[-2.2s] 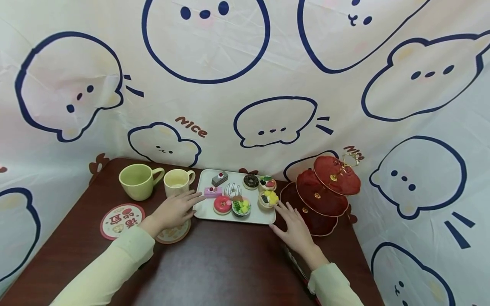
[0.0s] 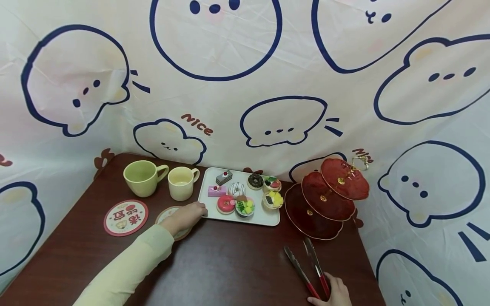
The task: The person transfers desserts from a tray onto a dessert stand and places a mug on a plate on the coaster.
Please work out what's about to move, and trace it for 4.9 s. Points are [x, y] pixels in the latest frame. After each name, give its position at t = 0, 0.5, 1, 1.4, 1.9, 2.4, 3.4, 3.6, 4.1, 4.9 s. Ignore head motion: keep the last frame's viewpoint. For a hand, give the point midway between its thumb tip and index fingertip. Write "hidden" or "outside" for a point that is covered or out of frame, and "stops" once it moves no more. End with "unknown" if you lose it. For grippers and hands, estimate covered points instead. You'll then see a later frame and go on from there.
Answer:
metal tongs with red handles: [311, 272] [312, 272] [310, 272] [311, 259] [294, 239] [275, 231] [264, 225] stops
right hand: [311, 286] [311, 289] [312, 287] [311, 274] [295, 251] [279, 241] [270, 233] [271, 233] [271, 233] [267, 230]

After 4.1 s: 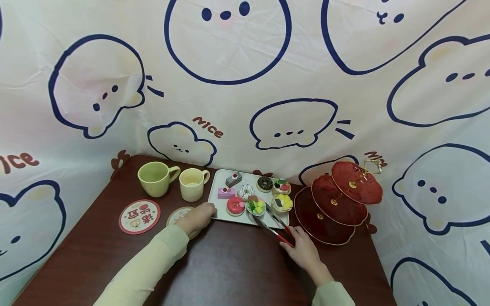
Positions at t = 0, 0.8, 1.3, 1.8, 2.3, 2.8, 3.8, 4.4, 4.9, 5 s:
metal tongs with red handles: [274, 226] [273, 226] [275, 226] [283, 229] [293, 234] [302, 237] [324, 241] [321, 230] stops
green and yellow topped cupcake: [256, 207] [255, 206] [258, 204] [267, 204] [276, 208] [286, 210] [312, 214] [310, 205] stops
right hand: [280, 235] [276, 233] [279, 233] [289, 236] [297, 241] [307, 246] [329, 254] [325, 242] [323, 238] [323, 238]

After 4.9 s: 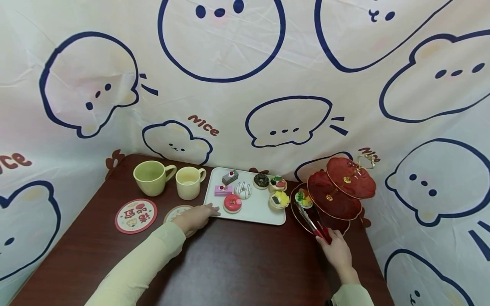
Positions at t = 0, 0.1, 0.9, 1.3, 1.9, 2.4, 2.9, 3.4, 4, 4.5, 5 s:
metal tongs with red handles: [315, 223] [315, 223] [316, 224] [317, 224] [318, 229] [321, 234] [322, 236] [316, 234] [304, 227] [296, 220] [290, 220]
right hand: [319, 233] [319, 233] [319, 233] [320, 233] [322, 240] [325, 245] [328, 249] [321, 245] [309, 237] [302, 231] [296, 230]

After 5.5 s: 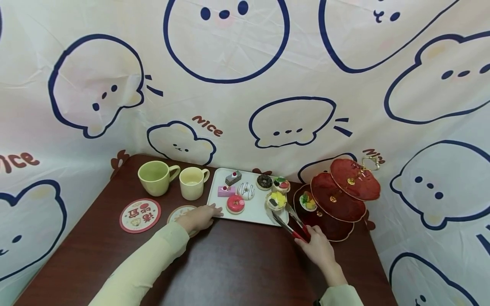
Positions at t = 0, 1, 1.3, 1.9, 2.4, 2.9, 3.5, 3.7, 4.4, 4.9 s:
metal tongs with red handles: [292, 223] [286, 219] [287, 219] [297, 224] [310, 229] [320, 236] [327, 241] [332, 243] [344, 243] [345, 239]
yellow topped cupcake with chocolate piece: [276, 201] [276, 202] [277, 200] [286, 200] [299, 205] [309, 212] [317, 216] [322, 218] [335, 222] [337, 220]
right hand: [297, 233] [291, 229] [292, 228] [301, 232] [314, 239] [324, 246] [331, 251] [335, 253] [346, 255] [347, 248]

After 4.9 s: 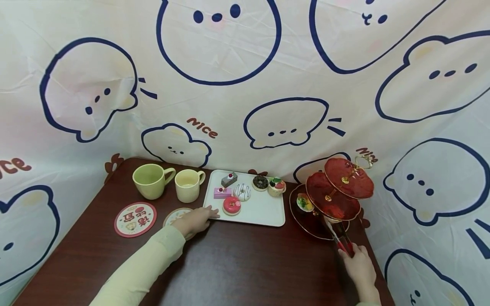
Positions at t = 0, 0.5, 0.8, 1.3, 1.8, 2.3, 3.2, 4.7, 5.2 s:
metal tongs with red handles: [341, 237] [340, 235] [341, 234] [340, 232] [340, 233] [343, 236] [346, 235] [350, 242] [337, 245]
right hand: [342, 247] [343, 244] [344, 244] [345, 245] [344, 245] [346, 247] [350, 244] [355, 251] [341, 253]

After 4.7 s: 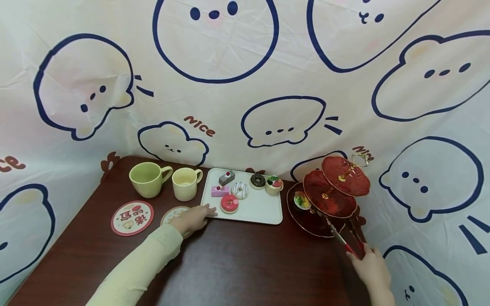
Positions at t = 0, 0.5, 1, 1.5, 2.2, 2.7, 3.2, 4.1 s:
metal tongs with red handles: [347, 239] [333, 243] [311, 228] [296, 210] [286, 201] [284, 199] [280, 204] [277, 212]
red and green topped cupcake: [273, 185] [273, 185] [273, 185] [273, 185] [273, 185] [274, 184] [269, 190] [265, 195]
right hand: [351, 248] [337, 250] [317, 237] [300, 221] [291, 210] [290, 208] [287, 213] [282, 221]

